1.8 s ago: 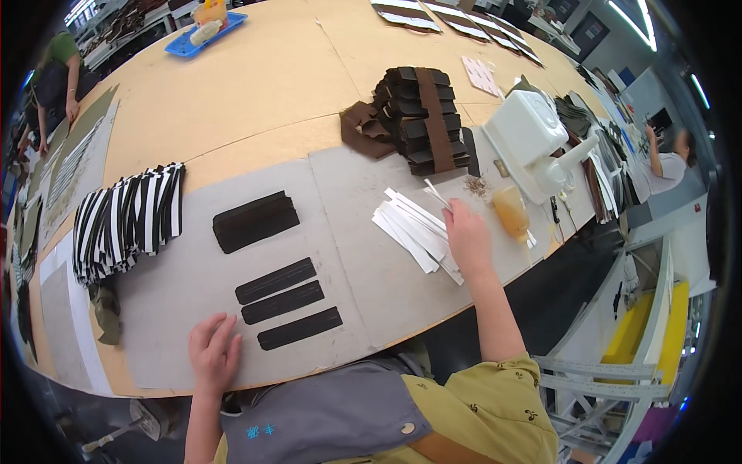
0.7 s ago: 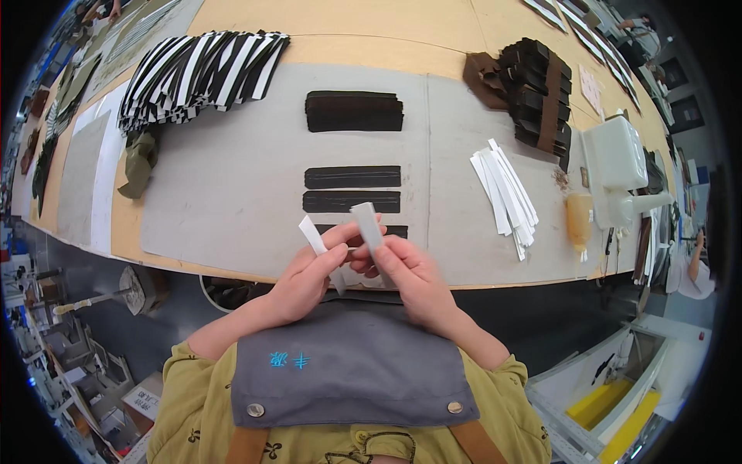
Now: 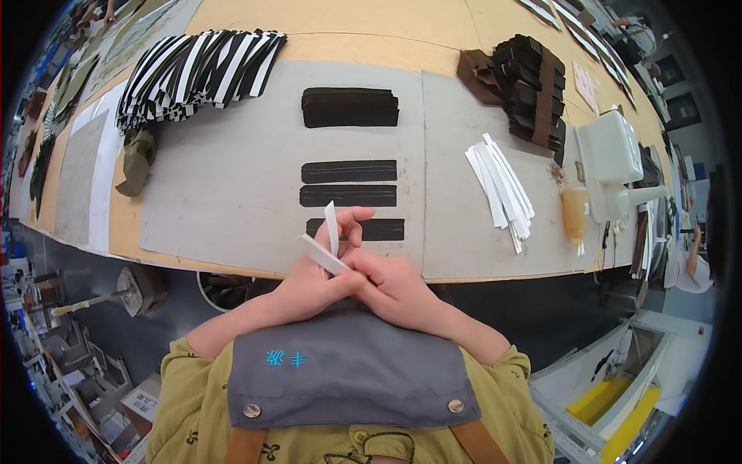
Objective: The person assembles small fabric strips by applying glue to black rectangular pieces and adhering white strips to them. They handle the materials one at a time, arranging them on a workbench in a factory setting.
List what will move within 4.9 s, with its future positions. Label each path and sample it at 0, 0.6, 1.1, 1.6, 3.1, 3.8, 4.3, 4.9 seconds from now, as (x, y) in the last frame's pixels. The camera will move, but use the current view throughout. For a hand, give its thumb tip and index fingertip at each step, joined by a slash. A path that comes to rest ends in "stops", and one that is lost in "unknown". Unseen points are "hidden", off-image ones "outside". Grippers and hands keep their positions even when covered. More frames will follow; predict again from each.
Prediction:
small bunch of white strips: (332, 261) (330, 280) (280, 275) (300, 277) (302, 271) (298, 271) (297, 272) (362, 266)
white strip: (333, 232) (360, 245) (359, 251) (356, 243) (352, 238) (353, 234) stops
left hand: (352, 254)/(366, 214) (348, 267)/(361, 207) (298, 257)/(300, 250) (304, 262)/(309, 248) (301, 258)/(311, 238) (300, 257)/(308, 236) (299, 258)/(310, 239) (351, 259)/(379, 232)
right hand: (344, 275)/(337, 276) (363, 255)/(357, 239) (354, 246)/(354, 253) (341, 239)/(350, 241) (332, 234)/(347, 236) (371, 229)/(385, 232) (394, 218)/(410, 213) (407, 261)/(407, 246)

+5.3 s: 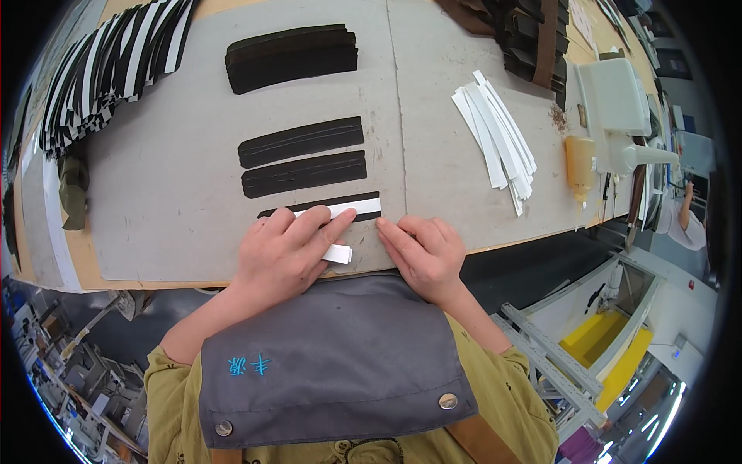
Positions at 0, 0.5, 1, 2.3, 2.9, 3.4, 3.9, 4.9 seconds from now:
small bunch of white strips: (334, 253) (326, 257) (284, 263) (238, 243) (255, 285) (255, 237) (259, 237) (250, 229)
white strip: hidden hidden hidden (317, 244) (299, 268) (298, 189) (307, 180) (311, 180)
left hand: (324, 245)/(348, 210) (325, 245)/(336, 211) (285, 250)/(318, 254) (288, 245)/(288, 238) (273, 261)/(281, 243) (241, 235)/(255, 203) (247, 237)/(257, 203) (237, 233)/(252, 192)
right hand: (389, 235)/(383, 222) (380, 235)/(374, 211) (345, 242)/(346, 227) (344, 236)/(339, 228) (312, 255)/(309, 256) (291, 187)/(300, 182) (292, 176)/(306, 174) (338, 172)/(355, 172)

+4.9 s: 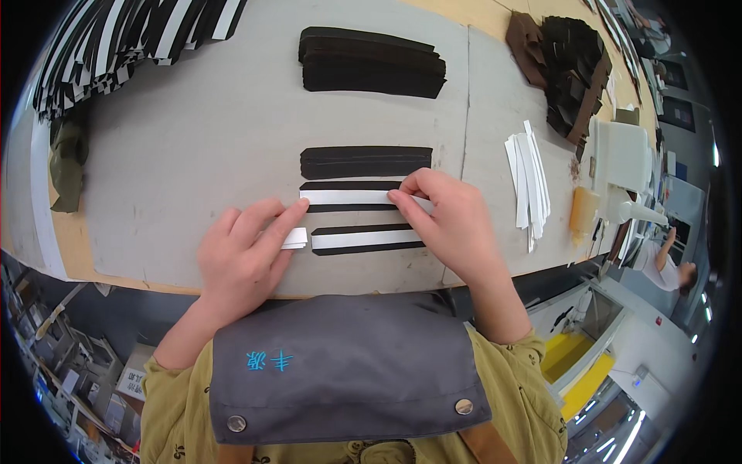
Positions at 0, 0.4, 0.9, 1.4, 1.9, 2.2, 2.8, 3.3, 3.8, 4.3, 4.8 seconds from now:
small bunch of white strips: (292, 239) (290, 239) (293, 248) (368, 217) (368, 216) (367, 218) (305, 248) (254, 250) (265, 256) (316, 262) (322, 256)
left hand: (272, 239)/(303, 201) (270, 239)/(301, 202) (281, 239)/(310, 206) (330, 220)/(389, 184) (333, 211)/(392, 187) (344, 216)/(395, 192) (272, 244)/(316, 213) (275, 253)/(305, 214) (265, 234)/(295, 247) (315, 232)/(346, 265) (318, 229)/(351, 256)
right hand: (395, 195)/(410, 197) (394, 193)/(409, 196) (417, 191)/(442, 185) (416, 232)/(421, 213) (419, 233)/(419, 213) (419, 233)/(420, 212) (412, 236)/(421, 202) (339, 247)/(331, 194) (342, 242)/(332, 198) (355, 242)/(365, 222) (357, 244)/(371, 240)

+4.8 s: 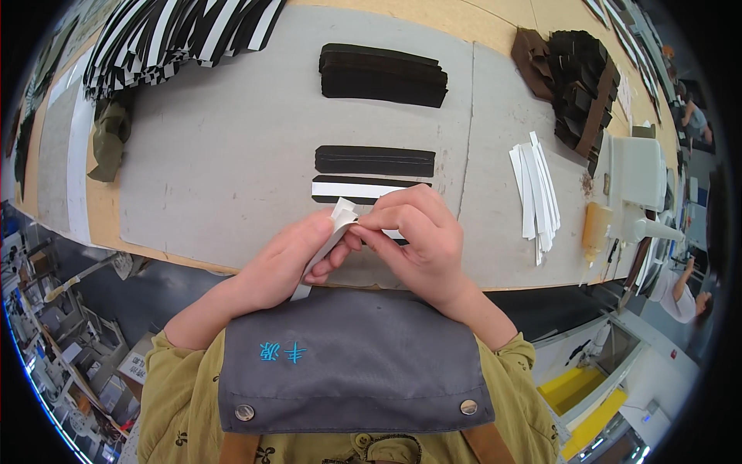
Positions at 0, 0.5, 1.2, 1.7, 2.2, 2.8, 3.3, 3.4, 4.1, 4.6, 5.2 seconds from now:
small bunch of white strips: (327, 241) (306, 220) (315, 225) (317, 210) (318, 209) (314, 202) (310, 201) (310, 201) (318, 210) (379, 190) (307, 218)
white strip: (337, 237) (358, 262) (389, 174) (369, 164) (369, 166) (370, 166) (371, 164) (371, 164) (377, 159) stops
left hand: (325, 215)/(354, 245) (335, 243)/(332, 237) (314, 214)/(327, 198) (297, 215)/(324, 177) (298, 215)/(324, 177) (293, 210)/(323, 171) (298, 207)/(321, 169) (298, 207)/(321, 169) (301, 206)/(337, 171) (351, 193)/(402, 165) (290, 223)/(318, 185)
right hand: (358, 231)/(370, 226) (375, 229)/(386, 218) (392, 183)/(390, 184) (359, 162)/(369, 167) (357, 165)/(370, 166) (359, 166)/(373, 168) (398, 161)/(411, 167) (397, 161)/(410, 167) (442, 181)/(458, 178) (417, 210)/(433, 173) (411, 212)/(428, 170)

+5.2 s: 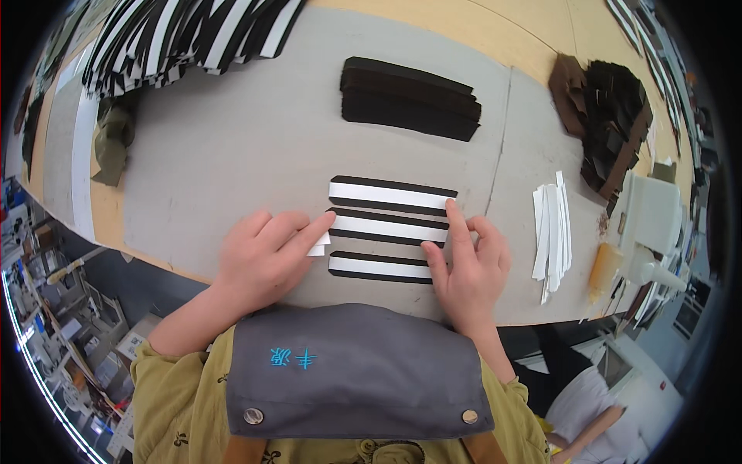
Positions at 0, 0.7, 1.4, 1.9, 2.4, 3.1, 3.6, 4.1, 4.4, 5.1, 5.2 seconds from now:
small bunch of white strips: (318, 245) (313, 233) (386, 216) (436, 256) (549, 282) (542, 296) (535, 291) (528, 280) (525, 273) (534, 271) (532, 278)
black fabric strip: (384, 268) (384, 268) (384, 268) (384, 268) (384, 268) (385, 257) (379, 211) (391, 174) (398, 185) (289, 10) (289, 10)
black fabric strip: (388, 229) (388, 229) (388, 229) (388, 229) (388, 229) (388, 229) (384, 208) (391, 168) (398, 175) (289, 7) (289, 7)
black fabric strip: (393, 195) (393, 195) (393, 195) (393, 195) (393, 195) (393, 195) (393, 195) (391, 160) (399, 170) (286, 6) (286, 6)
white strip: (384, 268) (384, 268) (384, 268) (384, 268) (384, 268) (385, 257) (379, 211) (391, 174) (398, 182) (289, 10) (289, 10)
white strip: (393, 195) (393, 195) (393, 195) (393, 195) (393, 195) (393, 195) (393, 195) (399, 172) (404, 187) hidden hidden
left hand: (300, 246)/(332, 213) (304, 240)/(335, 200) (385, 220)/(427, 201) (394, 240)/(439, 212) (424, 246)/(427, 168) (374, 266)/(387, 242) (359, 225)/(370, 201) (376, 185)/(382, 156) (379, 189)/(381, 165) (269, 57)/(273, 9) (313, 114)/(327, 73)
right hand: (425, 244)/(448, 205) (364, 244)/(360, 195) (425, 252)/(446, 220) (423, 265)/(454, 227) (517, 263)/(501, 243) (505, 262)/(492, 247) (498, 259)/(486, 246) (497, 255)/(486, 242) (499, 249)/(489, 236) (501, 253)/(502, 243) (495, 254)/(499, 250)

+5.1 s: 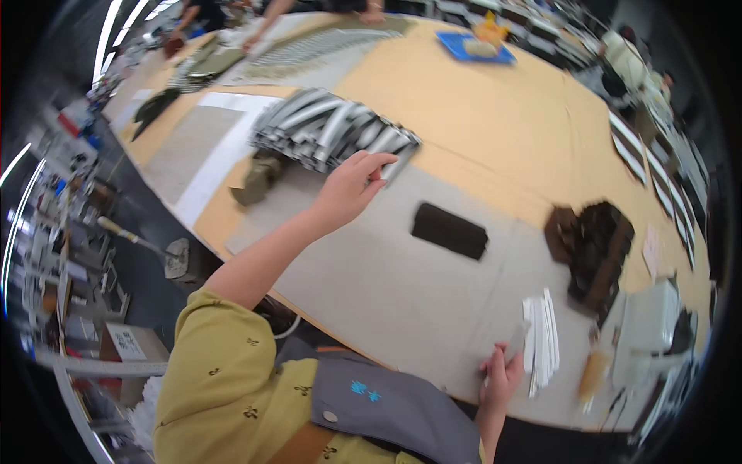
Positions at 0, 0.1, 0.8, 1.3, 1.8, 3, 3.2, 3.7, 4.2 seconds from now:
small bunch of white strips: (514, 345) (511, 349) (508, 345) (516, 322) stops
black fabric strip: hidden hidden hidden hidden hidden (428, 272) (420, 287) (401, 326) (396, 326)
left hand: (379, 188)/(389, 163) (392, 228)/(405, 207) (409, 233)/(413, 203) (406, 237)/(409, 211) (404, 243)/(412, 219) (401, 264)/(409, 243) (393, 286)/(401, 272) (371, 316)/(366, 317) (362, 306)/(355, 296)
right hand: (495, 350)/(498, 344) (490, 350)/(494, 349) (490, 348)/(492, 341) (475, 290)/(500, 265) (452, 289)/(478, 263) (459, 290)/(462, 288) (454, 308)/(457, 304) (440, 342)/(444, 342) (441, 336)/(451, 330)

